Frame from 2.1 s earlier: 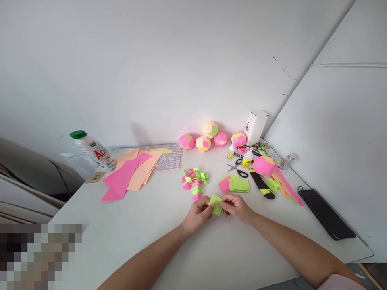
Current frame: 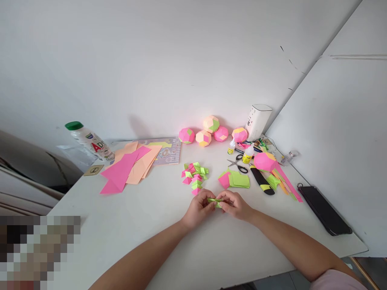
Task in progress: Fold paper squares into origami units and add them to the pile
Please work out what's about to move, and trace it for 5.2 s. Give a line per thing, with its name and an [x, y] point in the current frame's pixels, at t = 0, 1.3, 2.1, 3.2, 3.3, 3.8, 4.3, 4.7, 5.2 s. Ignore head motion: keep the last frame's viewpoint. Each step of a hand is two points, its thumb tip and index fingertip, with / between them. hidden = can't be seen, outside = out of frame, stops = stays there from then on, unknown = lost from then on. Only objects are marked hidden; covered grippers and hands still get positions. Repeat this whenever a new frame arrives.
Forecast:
small lime green origami paper: [216, 202] [217, 204] [200, 192] [201, 197] [200, 196] [201, 198] [200, 198] [200, 198] [201, 195]
left hand: [216, 202]/[215, 200] [216, 202]/[213, 204] [202, 188]/[197, 192] [198, 196]/[196, 198] [198, 196]/[197, 198] [203, 197]/[202, 198] [202, 196]/[205, 199] [201, 196]/[204, 199] [200, 197]/[206, 196]
right hand: [220, 204]/[218, 202] [218, 204]/[219, 202] [204, 192]/[203, 189] [203, 193]/[206, 195] [203, 194]/[206, 195] [202, 198]/[204, 198] [202, 198]/[207, 199] [202, 196]/[208, 198] [203, 195]/[206, 194]

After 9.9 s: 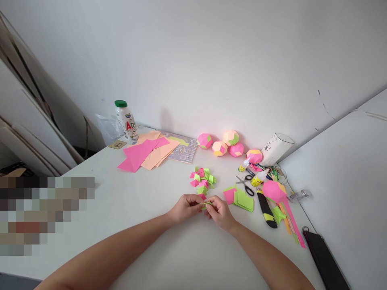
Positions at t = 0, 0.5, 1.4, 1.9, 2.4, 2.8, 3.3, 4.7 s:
left hand: [206, 205]/[206, 210] [206, 207]/[203, 212] [205, 208]/[196, 212] [205, 206]/[202, 209] [205, 207]/[198, 210] [205, 206]/[199, 209] [204, 200]/[199, 210] [201, 196]/[197, 207]

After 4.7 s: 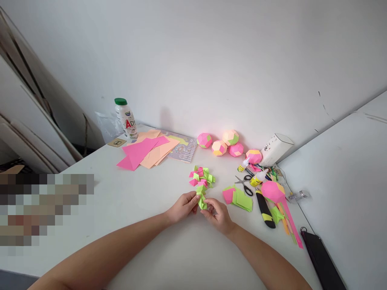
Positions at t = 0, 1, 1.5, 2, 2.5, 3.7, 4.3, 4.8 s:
left hand: [200, 195]/[196, 206] [202, 198]/[198, 207] [204, 203]/[199, 210] [204, 202]/[199, 211] [203, 202]/[203, 213] [204, 207]/[207, 215] [204, 209]/[204, 215] [203, 211]/[200, 215]
right hand: [203, 212]/[203, 203] [205, 210]/[203, 206] [208, 210]/[200, 211] [206, 212]/[200, 213] [205, 206]/[207, 209] [204, 205]/[205, 207] [206, 204]/[208, 208] [205, 207]/[207, 210]

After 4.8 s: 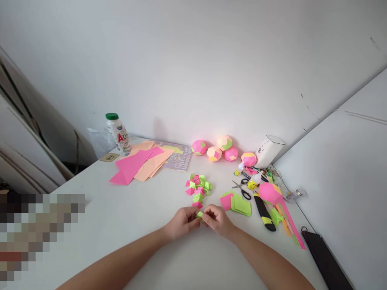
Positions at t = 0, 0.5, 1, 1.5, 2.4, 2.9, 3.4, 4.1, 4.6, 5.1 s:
small lime green origami paper: [200, 214] [201, 213] [203, 215] [202, 212] [201, 211] [208, 208] [203, 209] stops
left hand: [201, 220]/[198, 224] [200, 214]/[196, 220] [202, 216]/[196, 221] [201, 215]/[193, 219] [203, 214]/[200, 218] [199, 209]/[195, 213] [201, 208]/[198, 216] [200, 209]/[205, 207] [202, 215]/[206, 211] [199, 213]/[205, 203]
right hand: [202, 216]/[205, 219] [202, 220]/[203, 218] [204, 222]/[206, 222] [205, 220]/[207, 220] [202, 216]/[202, 217] [206, 212]/[208, 214] [205, 211]/[208, 211] [203, 216]/[200, 218] [203, 215]/[201, 217] [202, 214]/[203, 214]

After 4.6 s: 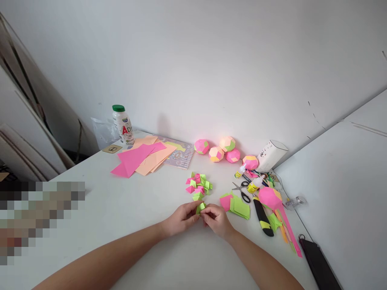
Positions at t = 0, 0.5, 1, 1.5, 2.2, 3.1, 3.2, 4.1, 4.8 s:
left hand: [201, 214]/[206, 211] [198, 212]/[205, 203] [201, 220]/[210, 214] [196, 217]/[205, 207] unknown
right hand: [202, 215]/[200, 216] [201, 214]/[202, 214] [204, 220]/[201, 221] [205, 215]/[206, 214] [204, 211]/[203, 217] [201, 216]/[198, 219] [201, 216]/[198, 218] [202, 218]/[205, 203] [203, 221]/[202, 210]

